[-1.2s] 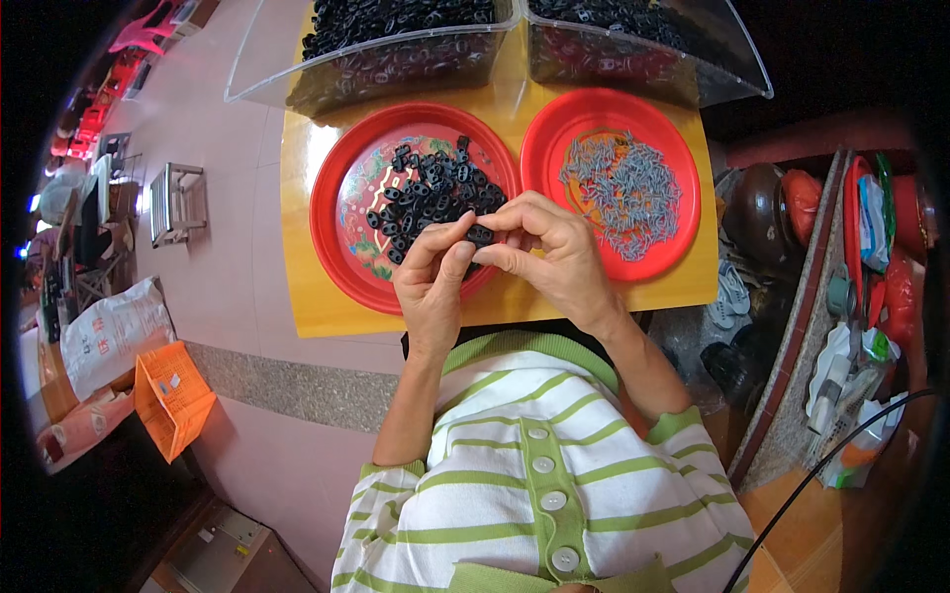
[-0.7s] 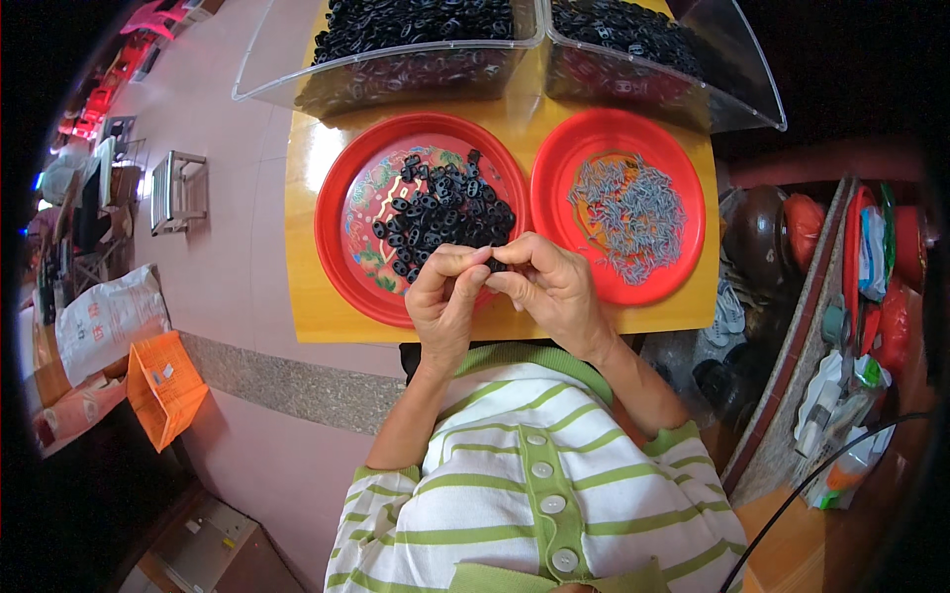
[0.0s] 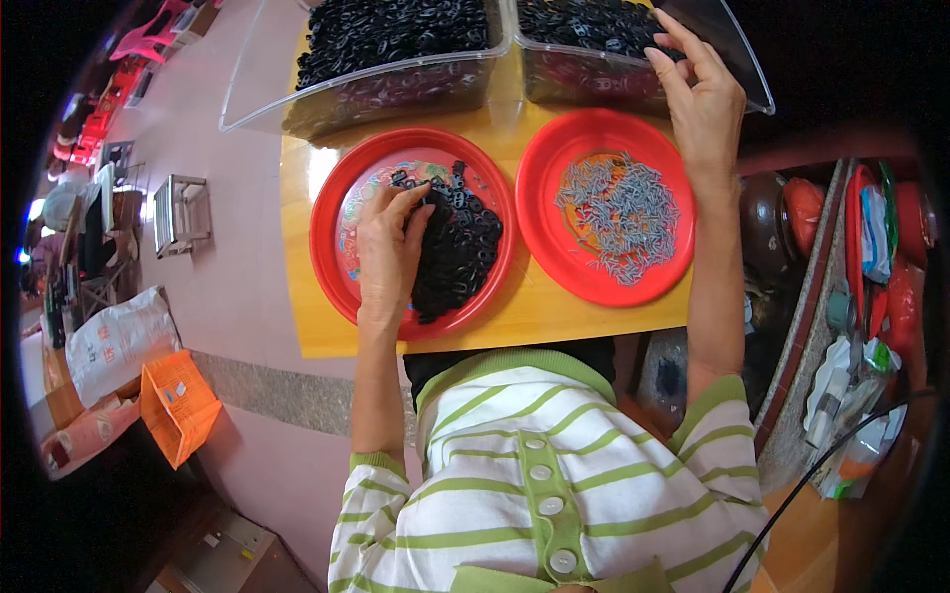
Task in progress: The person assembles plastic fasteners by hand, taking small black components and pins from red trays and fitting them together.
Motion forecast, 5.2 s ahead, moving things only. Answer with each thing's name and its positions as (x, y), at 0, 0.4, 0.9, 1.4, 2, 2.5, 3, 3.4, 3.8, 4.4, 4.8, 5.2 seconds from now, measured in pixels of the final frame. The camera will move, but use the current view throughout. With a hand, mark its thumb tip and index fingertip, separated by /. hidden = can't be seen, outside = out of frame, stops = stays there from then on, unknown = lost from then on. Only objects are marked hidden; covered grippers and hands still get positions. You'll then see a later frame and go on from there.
left hand: (427, 210)/(425, 191) (436, 217)/(429, 205) (470, 271)/(469, 250) (471, 280)/(476, 260) (461, 264)/(464, 253) (471, 264)/(474, 257) (459, 266)/(462, 257) (465, 273)/(476, 257) (467, 275)/(480, 261) (469, 270)/(476, 257) (471, 276)/(475, 256) (462, 280)/(467, 261)
right hand: (651, 50)/(657, 17) (583, 224)/(587, 218) (578, 251)/(584, 246) (575, 245)/(575, 233) (502, 253)/(497, 242) (502, 254)/(496, 242) (500, 260)/(494, 248) (495, 261)/(487, 251) (492, 265)/(486, 259) (501, 266)/(497, 250) (497, 271)/(503, 260) (485, 264)/(486, 268)

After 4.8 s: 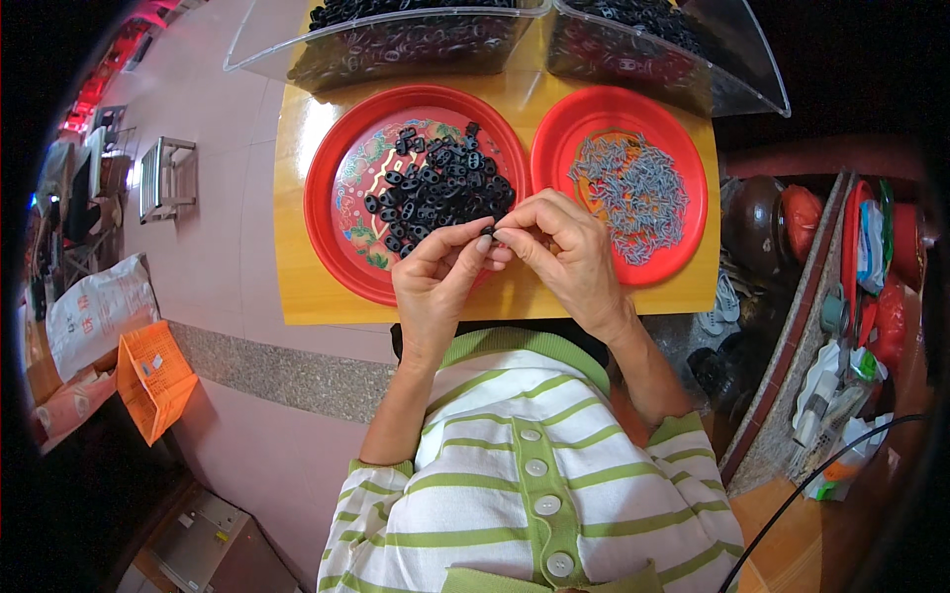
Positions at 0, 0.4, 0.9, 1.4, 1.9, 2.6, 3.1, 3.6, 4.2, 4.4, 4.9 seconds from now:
small black plastic insert: (487, 233) (474, 237) (486, 249) (487, 249) (454, 221) (456, 213) (456, 213) (456, 219) (465, 222) (465, 222) (474, 237)
black oval plastic housing: hidden hidden hidden (462, 192) (478, 190) (473, 195) (461, 202) (460, 212) (469, 217) (470, 217) (478, 234)
left hand: (480, 240)/(485, 220) (470, 244)/(475, 225) (479, 254)/(486, 239) (482, 254)/(488, 239) (446, 231)/(449, 208) (446, 219)/(448, 197) (450, 221)/(451, 203) (452, 226)/(453, 210) (458, 224)/(462, 202) (457, 222)/(462, 201) (466, 247)/(464, 223)
right hand: (509, 236)/(516, 225) (498, 227)/(497, 232) (465, 197)/(464, 183) (474, 201)/(475, 180) (487, 198)/(482, 181) (495, 198)/(481, 181) (477, 210)/(469, 192) (479, 220)/(471, 203) (482, 235)/(479, 212) (478, 237)/(483, 210) (483, 250)/(482, 230)

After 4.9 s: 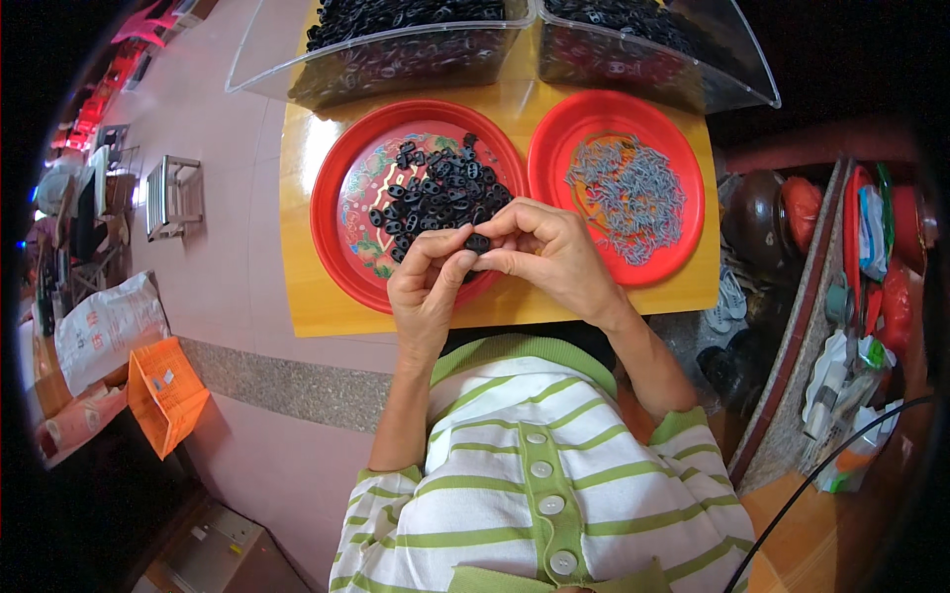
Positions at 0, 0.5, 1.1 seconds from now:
small black plastic insert: (475, 245) (476, 269) hidden
black oval plastic housing: (479, 242) (480, 268) hidden
left hand: (468, 255)/(465, 231) (473, 277)/(463, 268) (381, 199)/(380, 185)
right hand: (485, 258)/(482, 238) (486, 286)/(481, 265) (645, 42)/(653, 27)

